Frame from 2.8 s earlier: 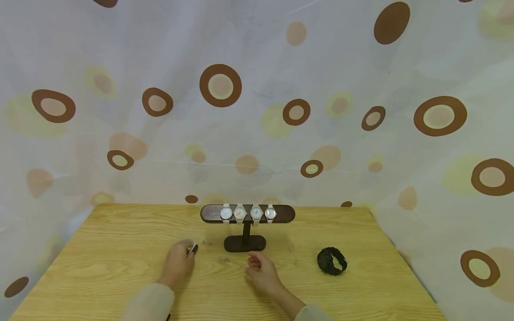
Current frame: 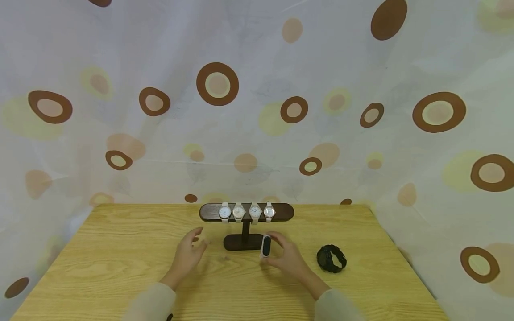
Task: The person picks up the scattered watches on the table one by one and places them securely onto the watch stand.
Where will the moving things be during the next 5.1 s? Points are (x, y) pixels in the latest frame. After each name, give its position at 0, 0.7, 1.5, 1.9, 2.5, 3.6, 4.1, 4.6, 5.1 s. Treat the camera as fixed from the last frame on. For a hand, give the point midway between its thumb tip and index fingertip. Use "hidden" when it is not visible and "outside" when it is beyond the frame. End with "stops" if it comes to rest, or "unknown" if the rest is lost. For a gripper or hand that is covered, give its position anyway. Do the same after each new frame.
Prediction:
white fitness band with black screen: (266, 246) (290, 234) (288, 214) (283, 212) stops
left hand: (215, 231) (207, 216) (222, 211) (223, 212) (223, 211) (222, 212) (210, 216) (214, 232) (218, 240)
right hand: (270, 242) (293, 230) (291, 212) (286, 210) (286, 210) (318, 228) (328, 243) (328, 247) (326, 249)

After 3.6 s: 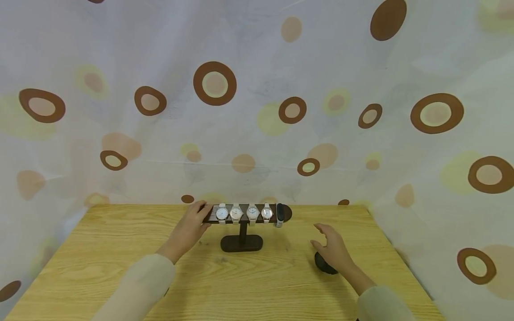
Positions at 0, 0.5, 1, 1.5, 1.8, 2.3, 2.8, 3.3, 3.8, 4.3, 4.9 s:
chunky black sports watch: (325, 262) (325, 262) (323, 259) (321, 261) (314, 262) (296, 263) (277, 264) (255, 266) (245, 264) (242, 263) (236, 263)
left hand: (219, 213) (207, 217) (211, 233) (215, 242) (216, 246) (220, 248) (231, 249) (255, 253) (256, 256) (252, 256) (247, 256)
right hand: (316, 229) (326, 244) (326, 248) (324, 250) (318, 248) (305, 247) (287, 248) (269, 252) (259, 251) (256, 251) (255, 252)

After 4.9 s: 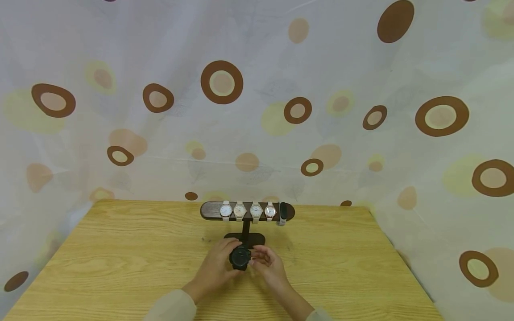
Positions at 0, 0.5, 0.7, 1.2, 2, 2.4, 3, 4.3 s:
chunky black sports watch: (240, 258) (227, 255) (219, 251) (202, 241) (188, 216) (198, 209) (209, 211) (209, 211)
left hand: (249, 254) (236, 250) (229, 247) (212, 238) (200, 215) (209, 208) (219, 209) (218, 209)
right hand: (258, 250) (275, 247) (287, 240) (294, 220) (282, 212) stops

